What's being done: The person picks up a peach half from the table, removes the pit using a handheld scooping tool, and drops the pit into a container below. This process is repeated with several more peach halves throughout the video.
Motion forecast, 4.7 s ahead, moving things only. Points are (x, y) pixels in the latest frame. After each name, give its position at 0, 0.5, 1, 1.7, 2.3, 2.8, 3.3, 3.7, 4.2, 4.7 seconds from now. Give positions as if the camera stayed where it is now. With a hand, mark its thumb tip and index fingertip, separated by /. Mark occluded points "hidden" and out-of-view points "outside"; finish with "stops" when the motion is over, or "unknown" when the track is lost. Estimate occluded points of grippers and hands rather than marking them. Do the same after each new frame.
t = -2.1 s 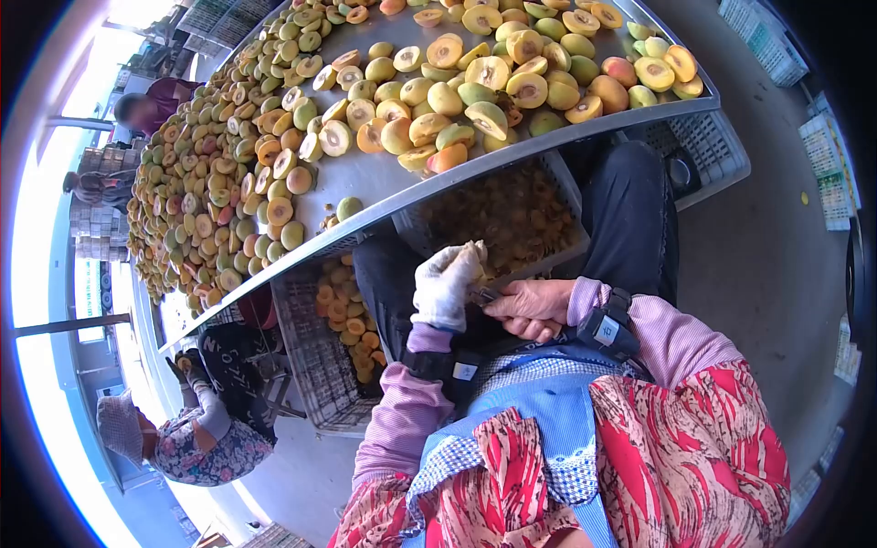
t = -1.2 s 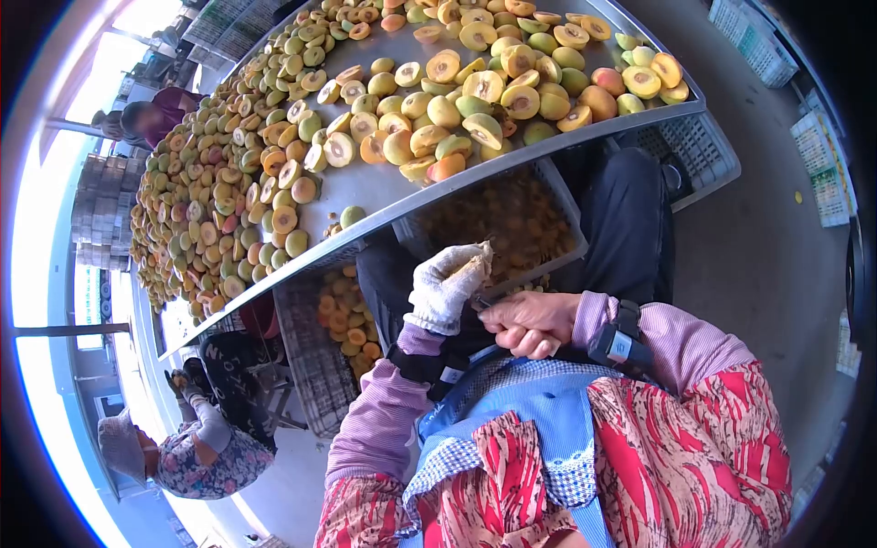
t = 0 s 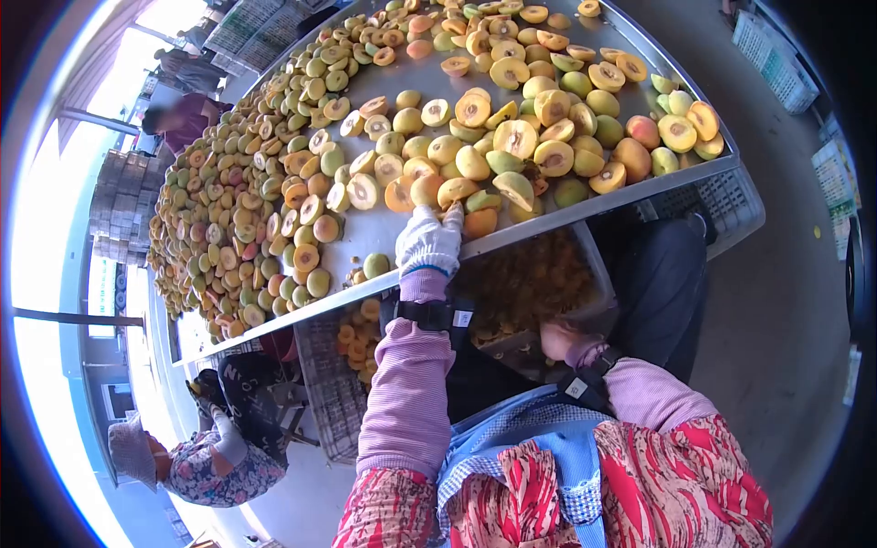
metal pitting tool: hidden (515, 289) (487, 339) (482, 340) (489, 345) (504, 366) (553, 285) (523, 296) (488, 308) (486, 327)
yellow peach half: (449, 214) (436, 283) (463, 331) (465, 333) (473, 331) (509, 337) (481, 284) hidden hidden hidden
orange peach half: (399, 195) (399, 195) (399, 195) (399, 195) (399, 195) (399, 195) (399, 195) (399, 195) (433, 274) (468, 322)
left hand: (456, 210)/(426, 216) (421, 268)/(426, 256) (410, 312)/(454, 296) (400, 319)/(456, 304) (443, 302)/(474, 302) (504, 328)/(512, 331) (486, 280)/(480, 272) (386, 208)/(366, 191) (426, 275)/(424, 252) (423, 304)/(458, 290)
right hand: (544, 329)/(541, 305) (514, 311)/(514, 314) (490, 360)/(497, 351) (482, 359)/(483, 347) (488, 360)/(483, 362) (510, 365)/(526, 387) (555, 288)/(553, 314) (522, 309)/(524, 323) (496, 325)/(498, 336) (487, 344)/(492, 341)

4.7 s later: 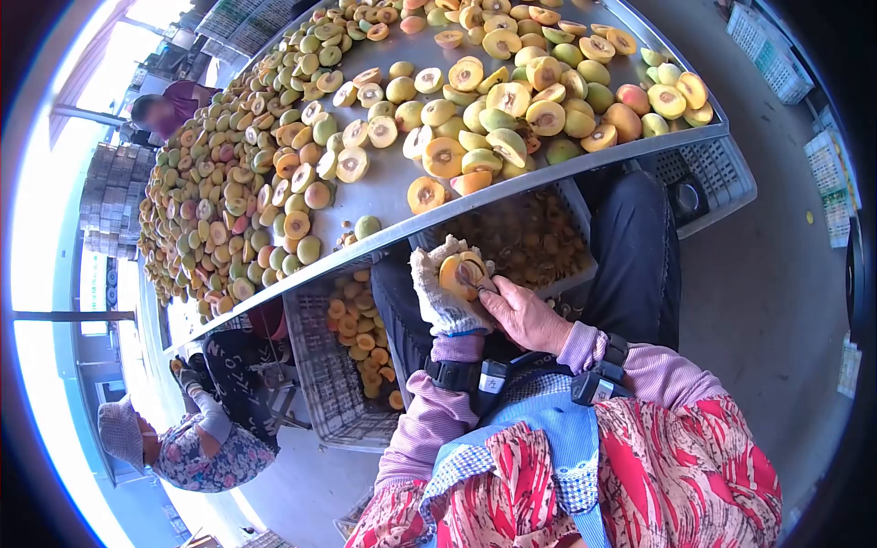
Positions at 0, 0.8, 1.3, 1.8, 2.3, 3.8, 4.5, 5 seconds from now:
metal pitting tool: (481, 279) (478, 285) (485, 301) (504, 317) (535, 245) (491, 289) (494, 304) (527, 286)
orange peach half: (462, 275) (462, 271) (472, 290) (492, 289) hidden hidden hidden hidden
yellow-orange peach half: (426, 195) (426, 195) (426, 195) (426, 195) (426, 195) (474, 276) (480, 279) (489, 253)
left hand: (415, 255)/(451, 242) (416, 254)/(453, 244) (444, 256)/(472, 260) (477, 256)/(503, 261) (349, 227)/(314, 220) (428, 245)/(470, 247) (448, 242)/(486, 255) (449, 224)/(485, 221)
right hand: (483, 296)/(487, 295) (478, 294)/(474, 312) (483, 311)/(478, 319) (506, 307)/(522, 337) (535, 251)/(536, 275) (486, 299)/(484, 305) (495, 294)/(510, 323) (537, 275)/(540, 316)

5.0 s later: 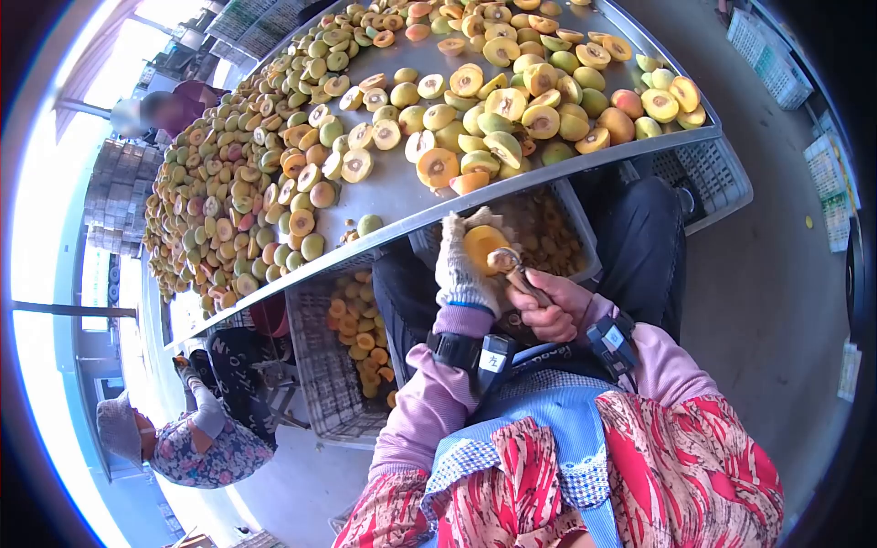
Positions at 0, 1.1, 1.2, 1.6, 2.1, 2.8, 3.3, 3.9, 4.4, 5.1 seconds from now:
metal pitting tool: (519, 278) (497, 235) (498, 244) (487, 277) (485, 276) (488, 264) (494, 266) (488, 272) (502, 274) (554, 275)
orange peach half: (437, 167) (464, 244) (464, 254) (472, 270) (470, 265) (473, 253) (483, 250) (480, 259) (489, 264) (544, 251)
left hand: (446, 220)/(481, 217) (424, 221)/(452, 209) (413, 237)/(453, 221) (410, 244)/(461, 243) (428, 220)/(471, 240) (422, 223)/(467, 231) (455, 202)/(486, 232) (454, 205)/(484, 242) (426, 236)/(480, 235) (529, 217)/(537, 222)
right hand: (530, 268)/(533, 307) (487, 256)/(484, 257) (498, 262)/(494, 267) (488, 290)/(498, 284) (482, 290)/(489, 291) (485, 277)/(490, 279) (490, 272)/(490, 289) (486, 284)/(491, 304) (501, 287)/(500, 300) (549, 286)/(569, 305)

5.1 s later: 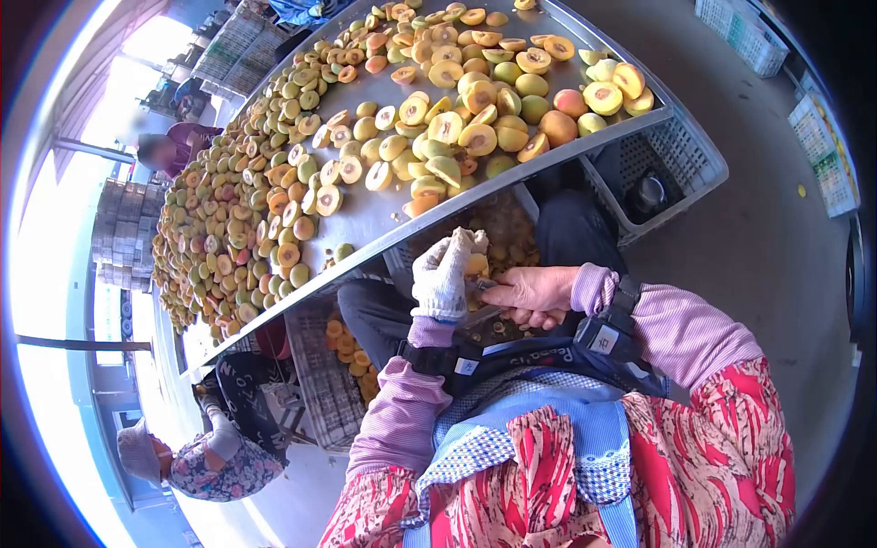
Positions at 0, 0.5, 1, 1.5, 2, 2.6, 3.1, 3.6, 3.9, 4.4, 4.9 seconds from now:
metal pitting tool: (482, 285) (446, 330) (449, 295) (451, 272) (434, 260) (425, 282) (426, 289) (435, 298) (443, 293) (432, 305) (441, 314)
orange peach half: (474, 263) (432, 303) hidden hidden hidden hidden hidden hidden hidden hidden hidden
yellow peach half: (329, 200) (329, 200) (329, 200) (336, 190) (407, 255) (415, 279) (417, 284) (424, 289) (430, 285) (427, 288) (429, 304)
left hand: (456, 234)/(469, 237) (405, 273)/(436, 272) (308, 274)/(299, 270) (339, 182)/(326, 179) (383, 252)/(389, 231) (383, 271)/(396, 253) (378, 271)/(402, 254) (387, 264)/(421, 258) (392, 255)/(432, 259) (393, 265)/(415, 264) (403, 279)/(430, 279)
right hand: (477, 296)/(502, 311) (441, 319)/(464, 345) (486, 294)/(492, 284) (450, 282)/(457, 281) (436, 270)/(438, 282) (425, 295)/(436, 295) (426, 297)/(430, 297) (437, 309)/(439, 321) (441, 305)/(445, 314) (433, 313)/(447, 331) (440, 331)/(445, 323)

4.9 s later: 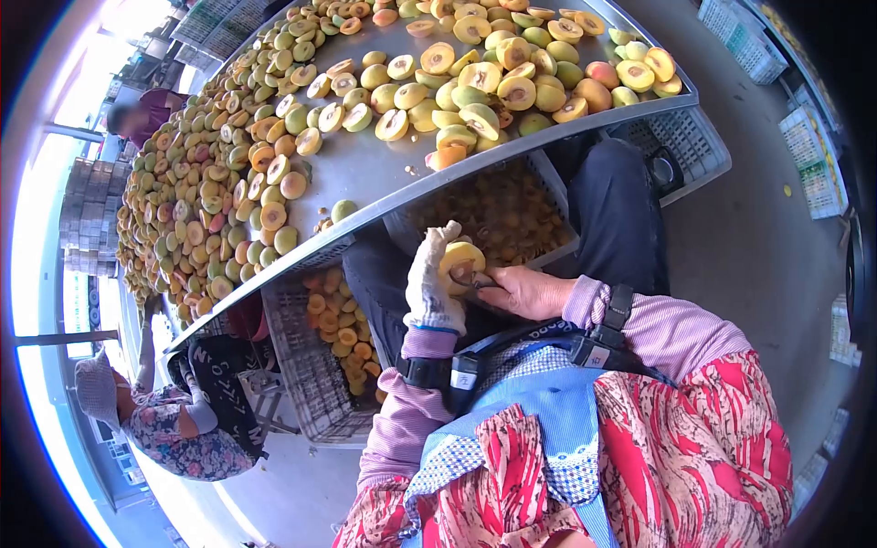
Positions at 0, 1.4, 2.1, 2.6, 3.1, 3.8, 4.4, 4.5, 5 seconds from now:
metal pitting tool: (476, 279) hidden (493, 188) (473, 205) (460, 256) (465, 243) (470, 258) (476, 266) (487, 293)
yellow peach half: (392, 126) (392, 126) (399, 155) (458, 245) (436, 250) (446, 238) (447, 248) (452, 256) (466, 268)
left hand: (435, 237)/(464, 238) (313, 241)/(297, 237) (406, 139)/(393, 130) (477, 264)/(458, 218) (388, 236)/(427, 219) (411, 222)/(432, 203) (413, 217)/(442, 209) (415, 214)/(452, 216) (457, 231)/(481, 241)
right hand: (479, 299)/(476, 290) (508, 242)/(507, 245) (490, 206)/(491, 216) (476, 227)/(476, 246) (468, 274)/(469, 266) (467, 259)/(470, 257) (475, 271)/(471, 285) (480, 279)/(474, 289) (492, 285)/(513, 308)

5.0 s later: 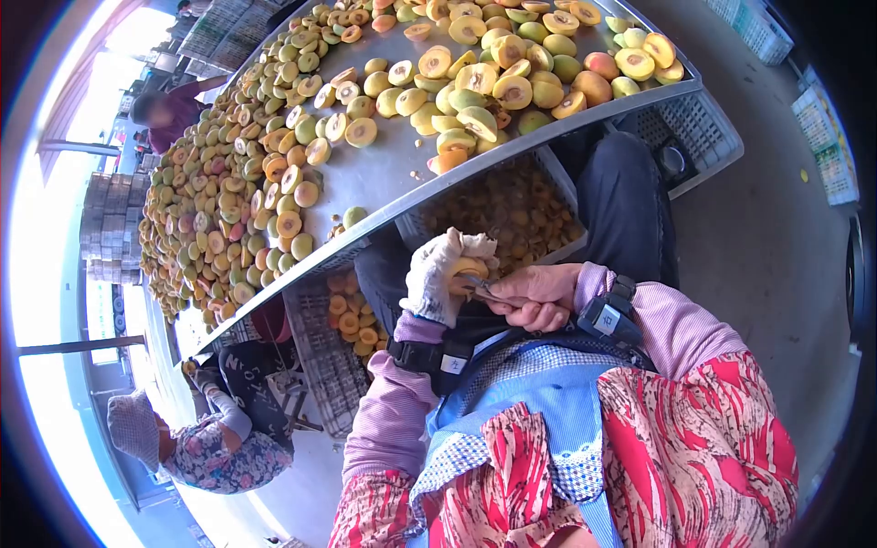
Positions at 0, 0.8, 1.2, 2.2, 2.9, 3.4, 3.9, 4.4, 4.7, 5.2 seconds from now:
metal pitting tool: (486, 295) (500, 243) (484, 222) (465, 248) (465, 255) (472, 252) (483, 253) (476, 260) (465, 267) (472, 278)
yellow-green peach half: (360, 132) (360, 132) (369, 119) (449, 244) (442, 245) (455, 240) (465, 243) (465, 246) (457, 247) (461, 259)
left hand: (454, 236)/(479, 243) (325, 177)/(309, 181) (371, 118)/(360, 117) (403, 231)/(438, 215) (385, 228)/(432, 218) (414, 202)/(451, 213) (432, 198)/(461, 210) (423, 206)/(464, 220) (414, 218)/(458, 221) (408, 226)/(465, 227)
right hand: (490, 287)/(513, 309) (500, 248)/(508, 237) (487, 235)/(493, 237) (469, 265)/(473, 255) (467, 274)/(470, 285) (472, 265)/(469, 251) (477, 262)/(475, 268) (476, 267)/(491, 286) (470, 266)/(483, 293) (474, 282)/(487, 304)

